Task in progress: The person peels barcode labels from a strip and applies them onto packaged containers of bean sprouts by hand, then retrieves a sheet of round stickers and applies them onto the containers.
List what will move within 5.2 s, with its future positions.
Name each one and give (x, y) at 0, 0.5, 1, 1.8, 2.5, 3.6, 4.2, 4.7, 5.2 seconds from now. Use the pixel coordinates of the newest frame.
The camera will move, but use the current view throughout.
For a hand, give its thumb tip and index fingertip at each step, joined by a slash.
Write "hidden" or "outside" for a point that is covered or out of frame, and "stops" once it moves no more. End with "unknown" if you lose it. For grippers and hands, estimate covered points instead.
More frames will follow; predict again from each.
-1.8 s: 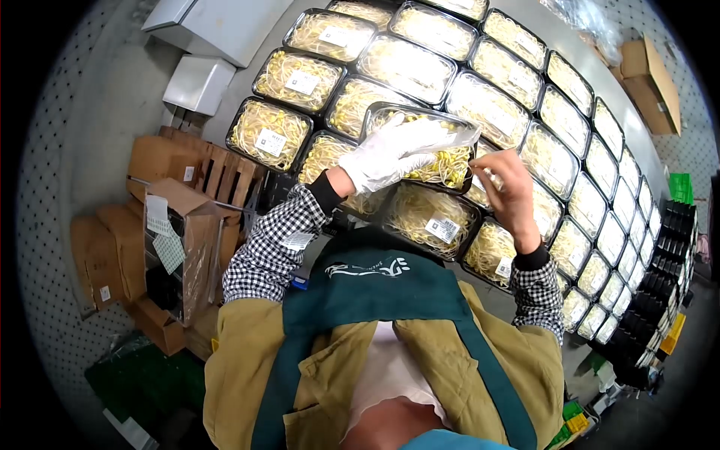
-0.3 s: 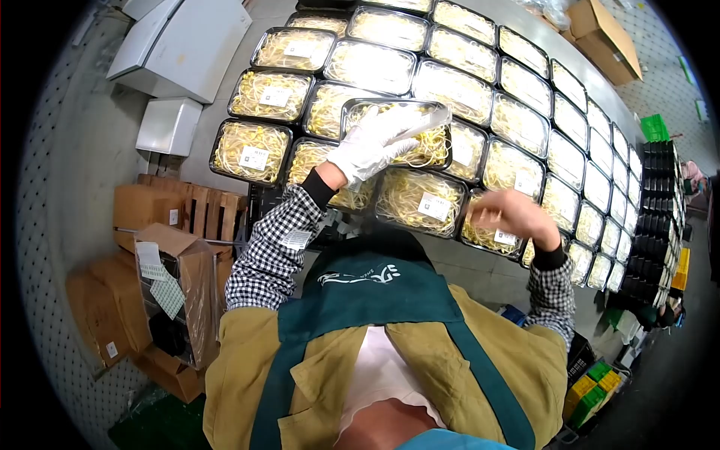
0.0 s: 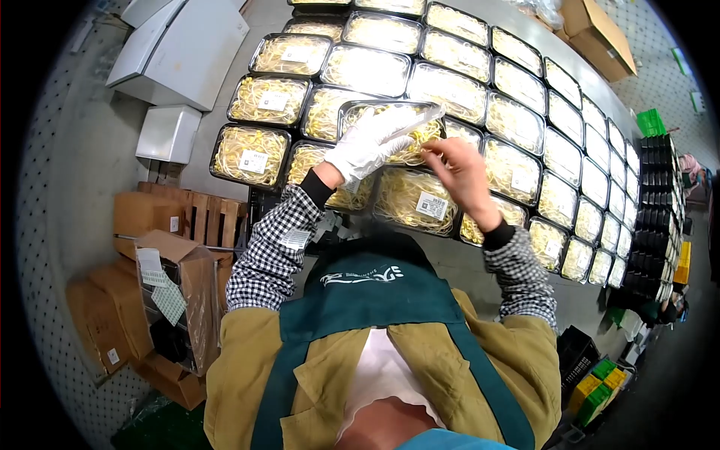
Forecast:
clear plastic tray lid: (394, 118) (393, 118) (393, 117) (396, 118) (396, 119) (394, 129) (392, 135) (391, 132) (383, 131)
left hand: (409, 144)/(422, 120) (406, 143)/(415, 118) (409, 141)/(419, 116) (414, 144)/(422, 118) (412, 146)/(418, 118) (416, 165)/(415, 118) (352, 113)/(352, 106) (343, 117)/(333, 112) (338, 168)/(323, 165)
right hand: (426, 156)/(429, 146) (441, 133)/(446, 133) (447, 127)/(451, 130) (458, 138)/(458, 132) (448, 139)/(455, 138) (436, 157)/(438, 151) (434, 110)/(436, 114) (443, 125)/(447, 134) (432, 158)/(435, 158)

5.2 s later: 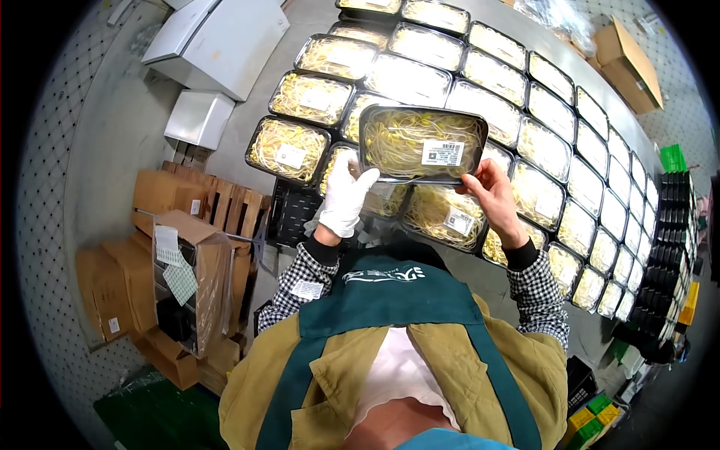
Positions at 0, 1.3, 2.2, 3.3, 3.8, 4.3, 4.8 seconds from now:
black tray of bean sprouts: (422, 144) (472, 160) stops
clear plastic tray lid: (422, 143) (472, 160) stops
strip of white labels: hidden hidden (455, 294) (616, 357) (629, 322) (622, 340) (625, 326)
left hand: (376, 173)/(362, 168) (361, 218)/(359, 209) (449, 299)/(448, 297) (617, 358)/(619, 353) (631, 319)/(628, 316) (624, 341)/(621, 340) (627, 326)/(627, 324)
right hand: (466, 175)/(469, 175) (487, 127)/(477, 132) (458, 303)/(455, 294) (629, 303)/(628, 307) (630, 316)/(630, 314) (630, 306)/(633, 304) (630, 308)/(632, 307)

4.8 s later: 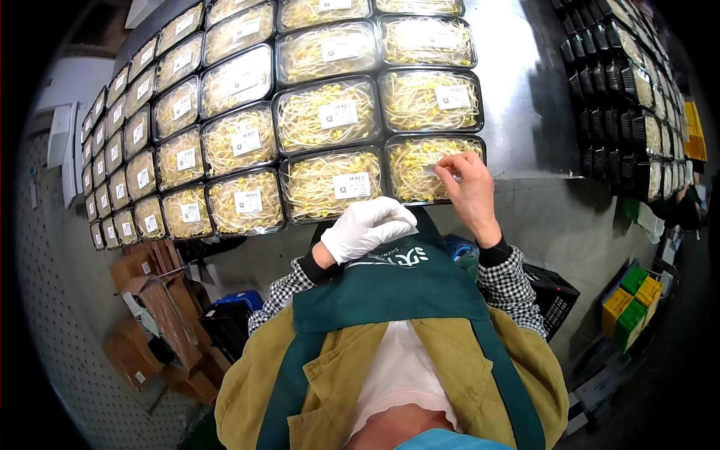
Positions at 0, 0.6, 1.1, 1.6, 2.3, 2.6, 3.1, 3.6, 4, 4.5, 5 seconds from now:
strip of white labels: (399, 228) (410, 192) (398, 191) (371, 167) (362, 134) (370, 160) (351, 148) (329, 134) (329, 178) (318, 193) (275, 260)
left hand: (405, 227)/(409, 220) (414, 190)/(409, 188) (406, 187)/(404, 188) (367, 146)/(360, 148) (352, 127)/(354, 129) (370, 142)/(373, 136) (349, 125)/(350, 116) (320, 106)/(315, 126) (333, 158)/(329, 147) (323, 184)/(311, 198) (277, 246)/(277, 232)
right hand: (439, 173)/(444, 169) (438, 154)/(444, 147) (416, 91)/(432, 95) (378, 158)/(374, 153) (374, 96)/(367, 100) outside outside (354, 52)/(345, 44) outside (333, 125)/(330, 122) (300, 183)/(308, 177)

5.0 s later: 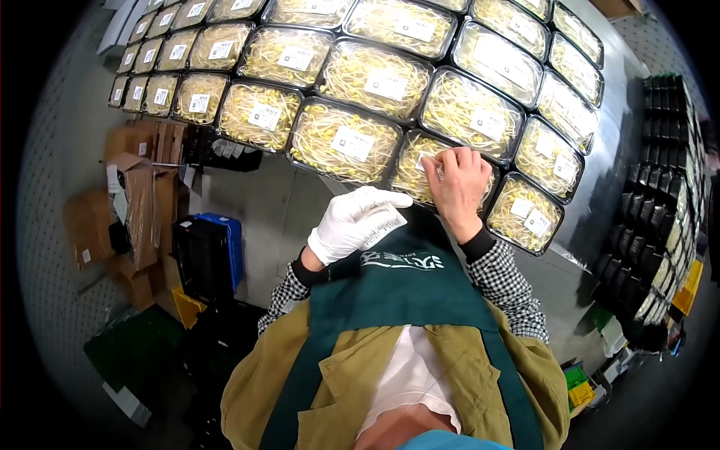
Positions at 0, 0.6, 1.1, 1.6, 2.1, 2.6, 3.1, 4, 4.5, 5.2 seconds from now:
strip of white labels: (381, 226) (378, 214) (394, 145) (410, 140) (414, 130) (397, 105) (386, 72) (340, 134) (232, 169) (252, 148)
small white label: hidden (464, 116) (463, 101) stops
small white label: hidden hidden hidden hidden (484, 22) (499, 7) (499, 7) (499, 7) hidden hidden
left hand: (392, 213)/(402, 199) (385, 210)/(391, 197) (405, 139)/(408, 121) (423, 118)/(429, 114) (431, 110)/(436, 108) (403, 79)/(401, 82) (387, 70)/(371, 84) (347, 128)/(343, 125) (237, 155)/(242, 137) (253, 140)/(260, 132)
right hand: (427, 161)/(440, 162) (471, 118)/(476, 124) (442, 118)/(441, 116) (487, 47)/(502, 47) (499, 24)/(492, 28) (472, 8)/(473, 11) (416, 55)/(404, 61) (435, 12)/(434, 19) (321, 114)/(336, 116) (346, 61)/(356, 63)

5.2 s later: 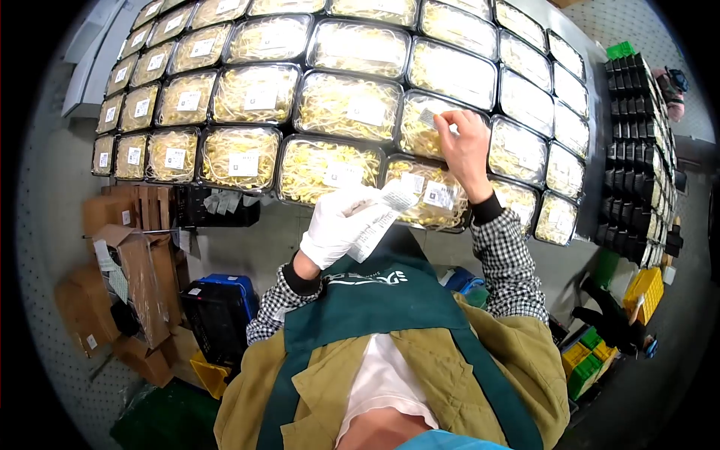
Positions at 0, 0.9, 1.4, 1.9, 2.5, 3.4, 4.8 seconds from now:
strip of white labels: (380, 218) (410, 168) (380, 136) (376, 146) (377, 144) (286, 220) (241, 175)
small white label: hidden hidden hidden hidden hidden (349, 146) (306, 162)
left hand: (382, 210)/(383, 200) (404, 166)/(412, 155) (375, 125)/(369, 134) (381, 129)/(381, 116) (383, 125)/(384, 126) (291, 211)/(292, 207) (242, 163)/(254, 148)
right hand: (436, 120)/(445, 123) (453, 56)/(462, 63) (396, 124)/(386, 121) (450, 15)/(460, 15) outside (352, 143)/(357, 146) (328, 91)/(342, 92)

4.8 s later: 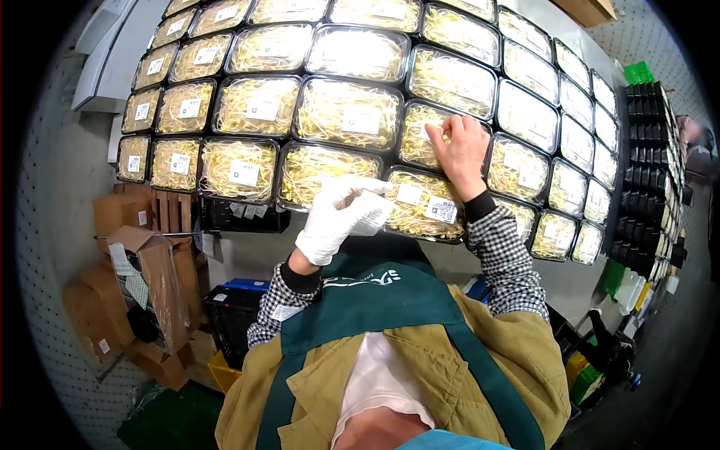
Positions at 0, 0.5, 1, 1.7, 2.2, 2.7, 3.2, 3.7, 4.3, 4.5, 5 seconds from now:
strip of white labels: (371, 213) (381, 214) (378, 159) (368, 141) (363, 154) (335, 164) (220, 249) (252, 237) (265, 176) (255, 206) (268, 144)
small white label: hidden (428, 110) (443, 71) (443, 71) (443, 71) (443, 71) hidden hidden hidden hidden hidden
small white label: hidden hidden hidden hidden hidden hidden hidden (297, 151) (326, 103) stops
left hand: (377, 202)/(383, 184) (393, 201)/(393, 202) (380, 146)/(372, 155) (371, 123)/(367, 129) (373, 139)/(373, 125) (336, 158)/(327, 160) (221, 237)/(227, 222) (256, 223)/(258, 220) (263, 165)/(263, 170) (267, 193)/(271, 180) (264, 128)/(263, 137)
right hand: (434, 126)/(448, 130) (441, 113)/(436, 114) (407, 116)/(401, 118) (429, 39)/(427, 41) outside (353, 142)/(350, 143) (304, 171)/(313, 164) (299, 151)/(306, 155) (277, 166)/(279, 165) (346, 47)/(356, 53) (272, 102)/(274, 103)

